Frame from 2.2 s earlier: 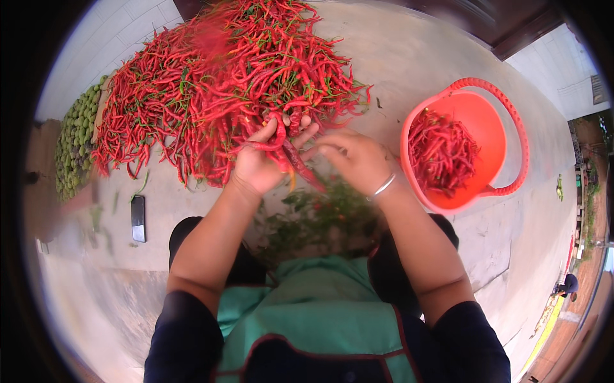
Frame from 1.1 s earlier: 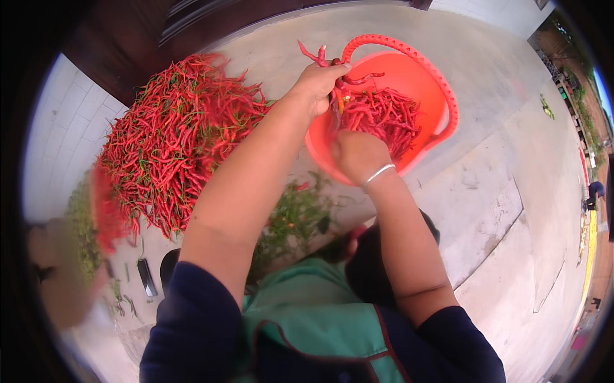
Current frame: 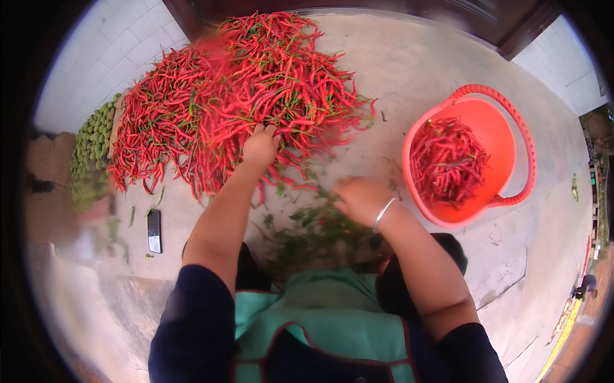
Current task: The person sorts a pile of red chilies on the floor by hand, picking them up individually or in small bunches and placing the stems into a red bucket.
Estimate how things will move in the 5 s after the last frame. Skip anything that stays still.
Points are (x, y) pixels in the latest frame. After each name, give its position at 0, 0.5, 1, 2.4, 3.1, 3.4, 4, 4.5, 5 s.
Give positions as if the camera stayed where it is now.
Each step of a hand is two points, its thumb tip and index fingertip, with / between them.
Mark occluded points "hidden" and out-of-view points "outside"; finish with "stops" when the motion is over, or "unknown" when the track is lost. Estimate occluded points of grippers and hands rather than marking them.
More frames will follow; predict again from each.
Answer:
bunch of red chilies: (270, 130) (305, 180) (322, 207) (271, 177) (294, 179) (302, 175) (287, 189) (295, 201) (307, 204)
left hand: (276, 137)/(271, 129) (308, 191)/(315, 187) (326, 215)/(326, 216) (269, 174)/(265, 166) (293, 170)/(297, 160) (306, 177)/(309, 166) (287, 163)/(295, 166) (296, 171)/(307, 176) (317, 206)/(318, 205)
right hand: (341, 202)/(344, 194) (316, 170)/(316, 170) (327, 196)/(322, 198) (278, 166)/(285, 169) (303, 194)/(307, 191) (313, 190)/(316, 178) (300, 200)/(313, 195) (303, 224)/(308, 217) (328, 188)/(324, 178)

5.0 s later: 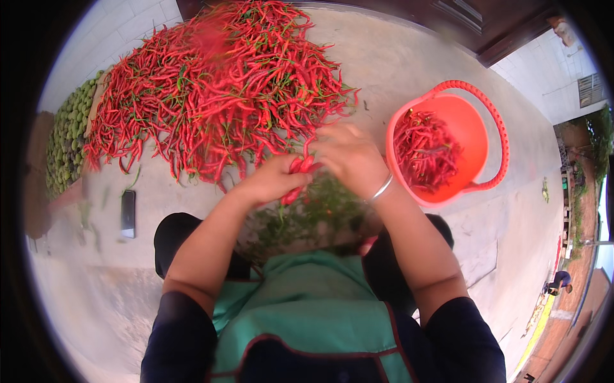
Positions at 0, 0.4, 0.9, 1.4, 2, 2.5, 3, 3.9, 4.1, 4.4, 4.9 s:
bunch of red chilies: (298, 176) (298, 185) (284, 160) (314, 155) hidden hidden hidden hidden hidden hidden hidden
bunch of red chilies: hidden hidden hidden hidden hidden hidden (287, 93) (280, 148) (266, 141) (291, 155) (299, 172)
left hand: (309, 177)/(309, 177) (314, 177)/(318, 176) (280, 133)/(288, 133) (321, 132)/(326, 137) (279, 141)/(295, 126) (287, 134)/(303, 128) (288, 100)/(288, 86) (264, 130)/(271, 123) (235, 120)/(241, 114) (293, 138)/(295, 136) (312, 160)/(309, 156)
right hand: (324, 158)/(322, 147) (323, 148)/(326, 143) (300, 180)/(310, 180) (336, 220)/(337, 217) (359, 208)/(359, 199) (355, 207)/(351, 203) (347, 194)/(346, 187) (304, 172)/(310, 164) (318, 167)/(324, 167) (307, 156)/(307, 153) (318, 147)/(313, 145)

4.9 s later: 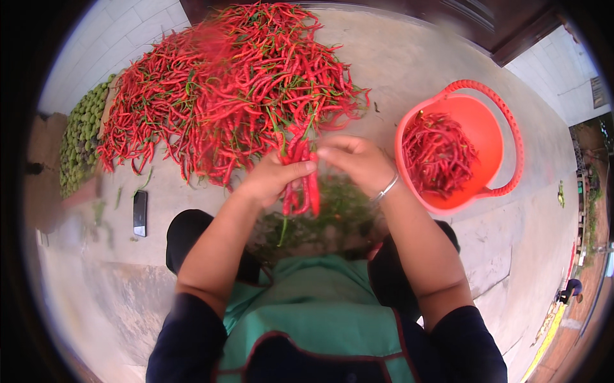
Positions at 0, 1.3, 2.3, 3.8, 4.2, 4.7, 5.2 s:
bunch of red chilies: (300, 178) (308, 191) (308, 201) (282, 155) (280, 154) (295, 171) (356, 140)
left hand: (314, 166)/(311, 161) (323, 193)/(322, 188) (327, 206)/(323, 204) (278, 134)/(285, 140) (272, 132)/(280, 138) (291, 138)/(307, 146) (355, 112)/(365, 123)
right hand: (319, 153)/(315, 150) (337, 143)/(334, 145) (329, 154)/(331, 152) (308, 184)/(313, 176) (299, 195)/(308, 191) (307, 194)/(311, 188) (386, 179)/(390, 181)

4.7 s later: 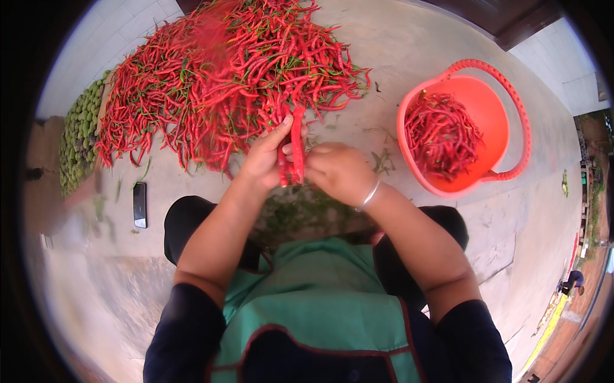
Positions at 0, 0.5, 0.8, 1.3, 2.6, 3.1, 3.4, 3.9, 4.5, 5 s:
bunch of red chilies: (292, 151) (354, 118) hidden hidden hidden hidden hidden hidden hidden hidden
bunch of red chilies: hidden hidden hidden hidden hidden hidden (243, 96) (276, 164) (298, 147) (299, 151)
left hand: (286, 118)/(303, 125) (353, 88)/(364, 100) (422, 86)/(411, 88) (296, 159)/(292, 156) (260, 143)/(279, 121) (263, 137)/(273, 125) (262, 105)/(260, 94) (279, 138)/(294, 143) (299, 130)/(310, 114) (283, 123)/(297, 111)
right hand: (304, 175)/(308, 169) (388, 159)/(391, 161) (381, 181)/(381, 181) (356, 167)/(357, 165) (354, 181)/(350, 179) (350, 178)/(346, 176) (341, 162)/(342, 158) (302, 144)/(301, 135) (304, 163)/(311, 150) (307, 166)/(315, 157)

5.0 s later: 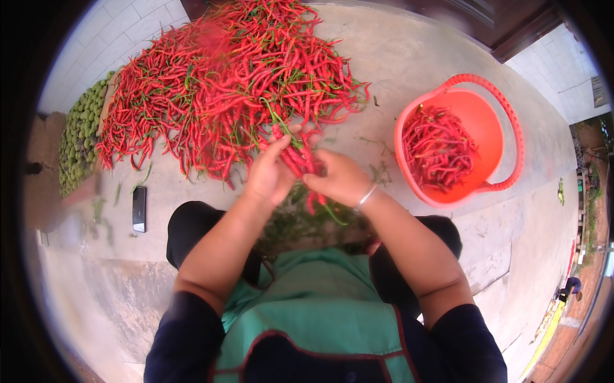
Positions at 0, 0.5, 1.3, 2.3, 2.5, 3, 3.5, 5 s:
bunch of red chilies: (301, 163) (300, 163) (306, 172) (305, 185) (304, 187) (306, 192) (300, 187) (350, 156)
left hand: (287, 135)/(301, 124) (292, 146)/(300, 140) (312, 150)/(317, 150) (322, 175)/(324, 174) (319, 181)/(321, 180) (325, 188)/(324, 190) (320, 178)/(321, 182) (362, 137)/(363, 139)
right hand: (309, 178)/(317, 169) (316, 173)/(322, 157) (312, 167)/(320, 157) (331, 147)/(340, 146) (331, 156)/(328, 161) (327, 153)/(331, 150) (327, 156)/(329, 152) (362, 213)/(357, 211)

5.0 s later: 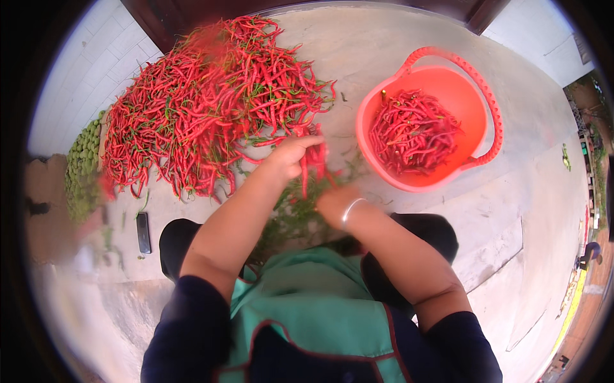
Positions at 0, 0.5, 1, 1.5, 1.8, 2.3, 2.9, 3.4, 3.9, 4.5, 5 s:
small bunch of red chilies: hidden (265, 144) (284, 150) (276, 162) (281, 141) (239, 146) (240, 168) (390, 85) hidden hidden hidden
few red chilies: hidden hidden hidden hidden hidden hidden hidden hidden (225, 179) (225, 179) (242, 180)
left hand: (320, 135)/(323, 137) (265, 140)/(267, 133) (283, 159)/(281, 152) (282, 170)/(280, 168) (284, 147)/(274, 140) (228, 129)/(232, 133) (223, 152)/(225, 157) (378, 78)/(381, 86) (219, 186)/(208, 180) (217, 182)/(217, 173) (235, 179)/(237, 168)
right hand: (333, 209)/(330, 208) (331, 198)/(327, 195) (298, 150)/(303, 149) (317, 160)/(316, 156) (321, 179)/(318, 173) (291, 158)/(294, 147) (276, 179)/(285, 175) (336, 190)/(337, 188) (304, 185)/(305, 177) (305, 185)/(308, 179) (312, 186)/(314, 182)

